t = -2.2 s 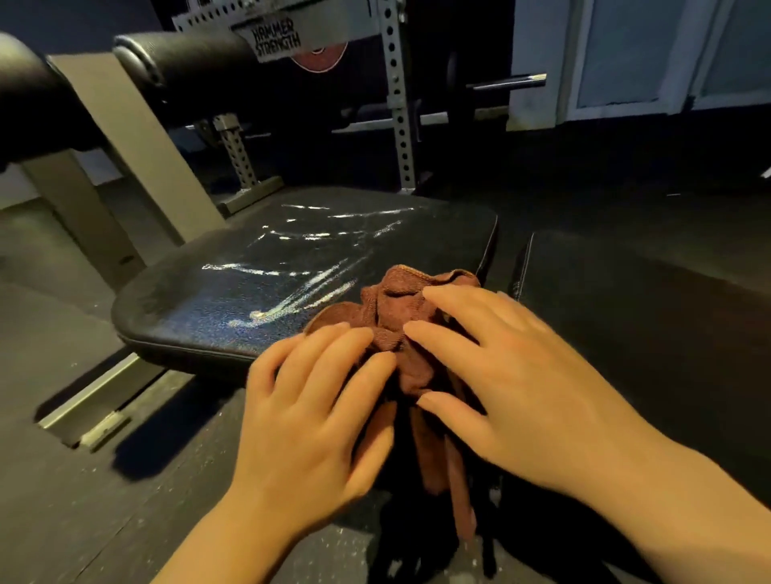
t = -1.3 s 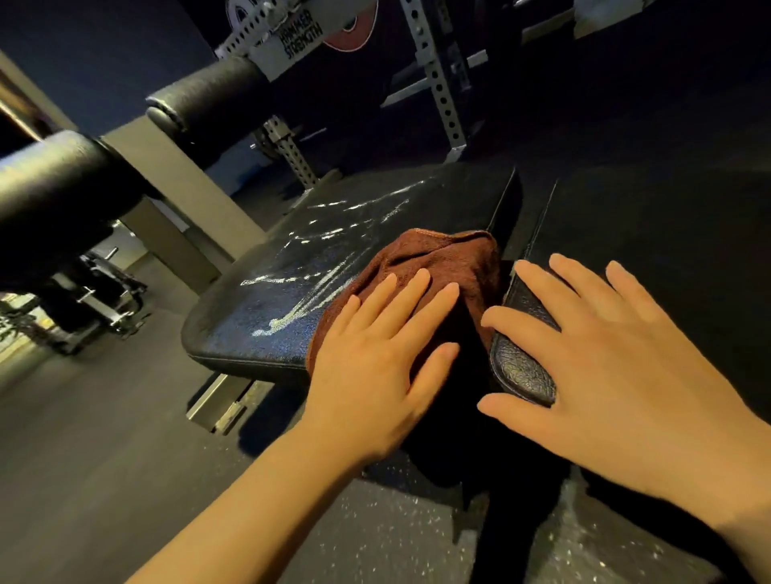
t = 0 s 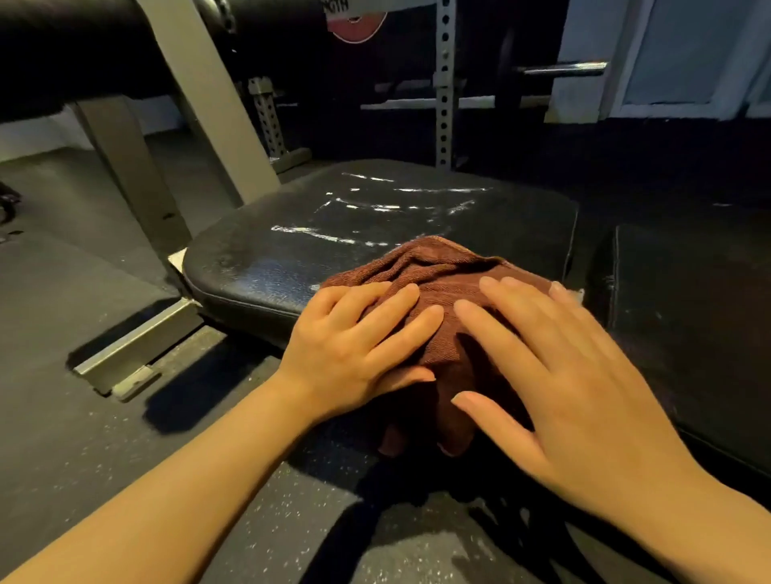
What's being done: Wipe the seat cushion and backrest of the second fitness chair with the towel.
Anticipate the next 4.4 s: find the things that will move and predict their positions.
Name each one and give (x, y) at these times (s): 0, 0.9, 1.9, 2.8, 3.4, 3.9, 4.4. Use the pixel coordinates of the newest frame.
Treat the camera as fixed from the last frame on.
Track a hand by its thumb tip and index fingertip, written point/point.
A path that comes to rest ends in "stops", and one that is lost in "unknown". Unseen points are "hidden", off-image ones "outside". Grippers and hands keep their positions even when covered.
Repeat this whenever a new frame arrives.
reddish-brown towel: (434, 313) (329, 303) (285, 283) (292, 277) (431, 325) (422, 321) (349, 306)
left hand: (434, 355)/(432, 298) (326, 337)/(317, 285) (258, 304)/(262, 260) (290, 325)/(286, 277) (478, 349)/(461, 298) (398, 351)/(402, 293) (310, 328)/(304, 270)
right hand: (464, 389)/(466, 305) (390, 352)/(350, 295) (281, 324)/(310, 273) (311, 340)/(316, 300) (512, 362)/(504, 301) (450, 380)/(450, 310) (355, 341)/(356, 283)

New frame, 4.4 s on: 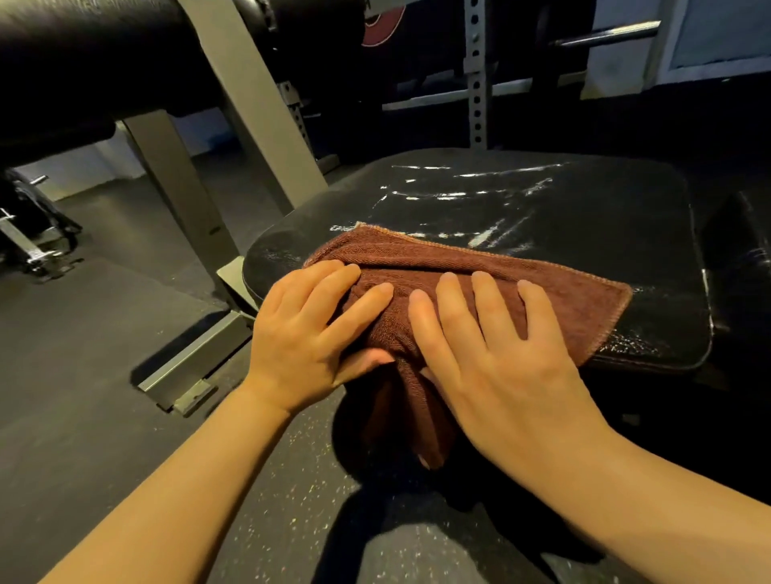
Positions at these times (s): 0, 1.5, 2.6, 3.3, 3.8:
reddish-brown towel: (434, 307) (538, 300) (288, 277) (274, 272) (282, 267)
left hand: (391, 336)/(379, 270) (532, 360)/(514, 279) (245, 287)/(278, 260) (275, 247)/(290, 247) (280, 247)/(301, 237)
right hand: (442, 348)/(443, 281) (554, 352)/(551, 293) (302, 333)/(312, 266) (252, 304)/(281, 252) (235, 285)/(286, 246)

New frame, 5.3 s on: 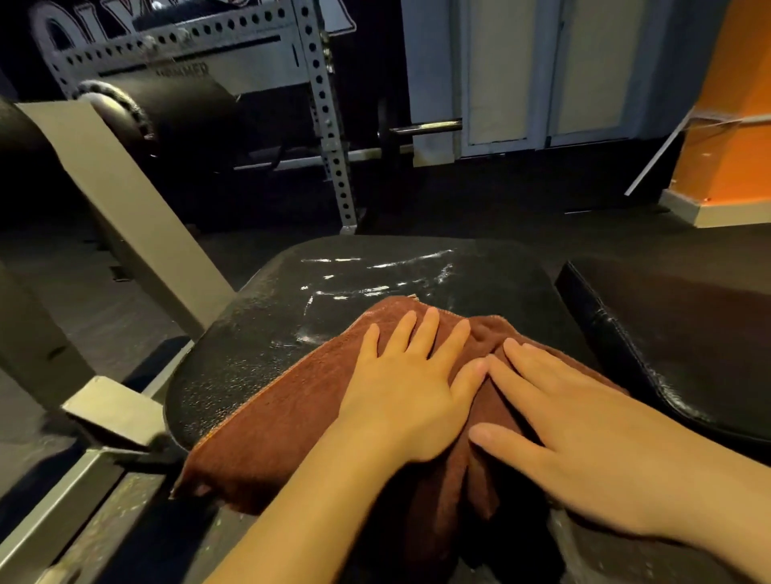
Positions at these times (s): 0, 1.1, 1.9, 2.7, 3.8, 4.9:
reddish-brown towel: (398, 415) (431, 397) (438, 394) (454, 331) (440, 343) (426, 362)
left hand: (479, 356)/(467, 313) (490, 317)/(482, 287) (471, 378)/(471, 321) (465, 264)/(459, 245) (287, 362)/(294, 362) (253, 366)/(268, 359)
right hand: (466, 427)/(470, 335) (493, 313)/(493, 281) (472, 376)/(484, 327) (469, 260)/(467, 240) (396, 303)/(422, 273) (394, 333)/(398, 298)

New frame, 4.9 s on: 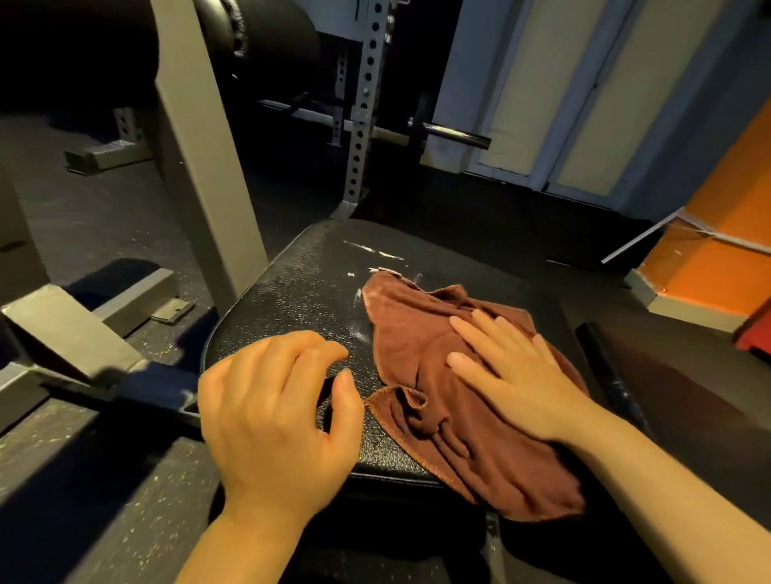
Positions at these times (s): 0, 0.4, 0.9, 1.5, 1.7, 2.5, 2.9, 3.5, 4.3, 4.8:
reddish-brown towel: (470, 391) (477, 313) (455, 338) (460, 350) (459, 310) (453, 395) (436, 332) (395, 278) (419, 388) (383, 299)
left hand: (334, 362)/(338, 353) (336, 370)/(343, 363) (333, 365)/(340, 358) (334, 367)/(344, 374) (334, 374)/(344, 383) (324, 373)/(326, 363) (332, 369)/(342, 371) (346, 387)/(349, 384) (296, 366)/(298, 355) (289, 362)/(312, 364)
right hand: (455, 357)/(448, 317) (456, 277)/(473, 262) (421, 322)/(424, 291) (439, 307)/(451, 279) (438, 275)/(455, 259) (418, 381)/(408, 329) (409, 293)/(409, 266) (362, 258)/(372, 243) (373, 341)/(364, 323) (328, 243)/(349, 233)

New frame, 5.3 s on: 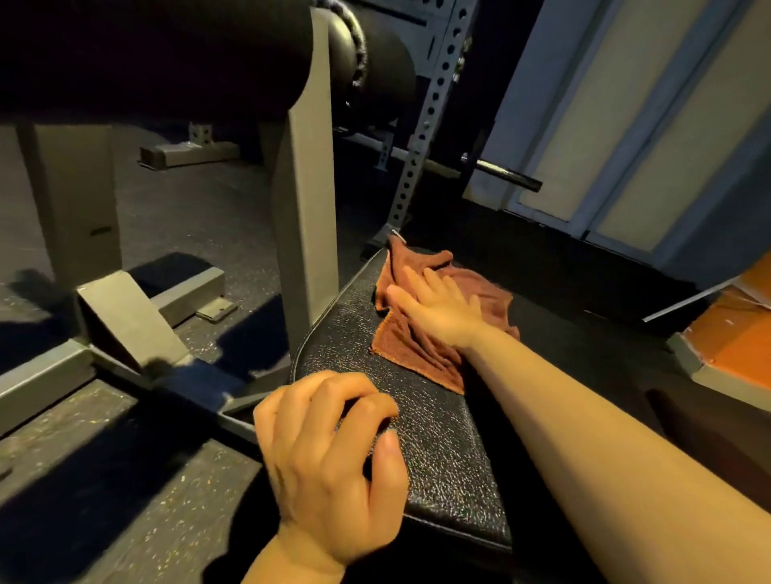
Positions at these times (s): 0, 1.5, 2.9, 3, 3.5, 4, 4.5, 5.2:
reddish-brown towel: (434, 315) (421, 293) (434, 394) (411, 366) (437, 295) (426, 310) (501, 417) (606, 458)
left hand: (386, 415)/(391, 408) (379, 374)/(393, 382) (371, 375)/(380, 369) (368, 372)/(376, 366) unknown
right hand: (389, 287)/(403, 266) (389, 241)/(399, 241) (352, 322)/(367, 285) (344, 289)/(363, 262) (415, 252)/(422, 246) (396, 284)/(410, 269) (488, 385)/(477, 347) (554, 485)/(508, 413)

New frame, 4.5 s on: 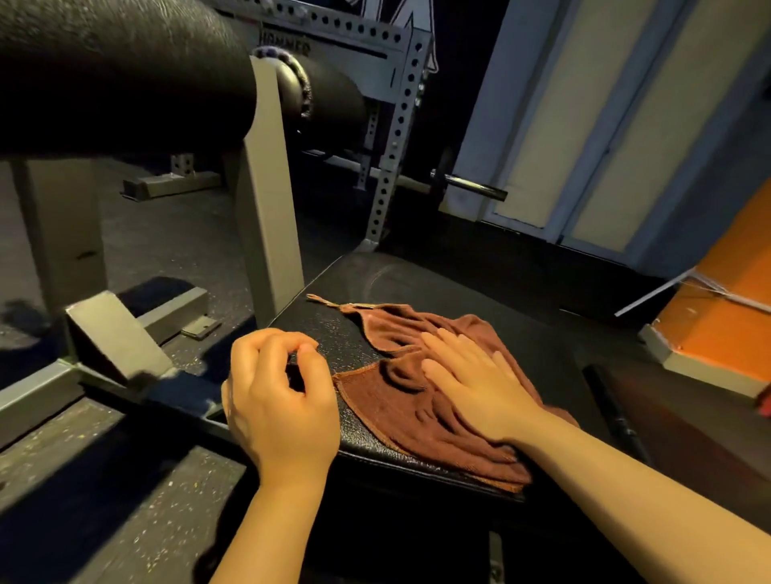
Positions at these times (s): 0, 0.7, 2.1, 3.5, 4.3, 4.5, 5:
reddish-brown towel: (440, 385) (505, 398) (442, 327) (377, 280) (381, 331) (387, 332) (398, 299)
left hand: (302, 348)/(317, 349) (304, 346)/(318, 348) (304, 346)/(318, 350) (317, 334)/(336, 339) (276, 333)/(290, 322) (283, 334)/(298, 330) (314, 344)/(329, 342)
right hand: (425, 358)/(420, 330) (461, 420)/(436, 375) (406, 304)/(406, 288) (354, 247)/(377, 246) (279, 323)/(297, 286) (287, 331)/(301, 289) (355, 259)/(375, 256)

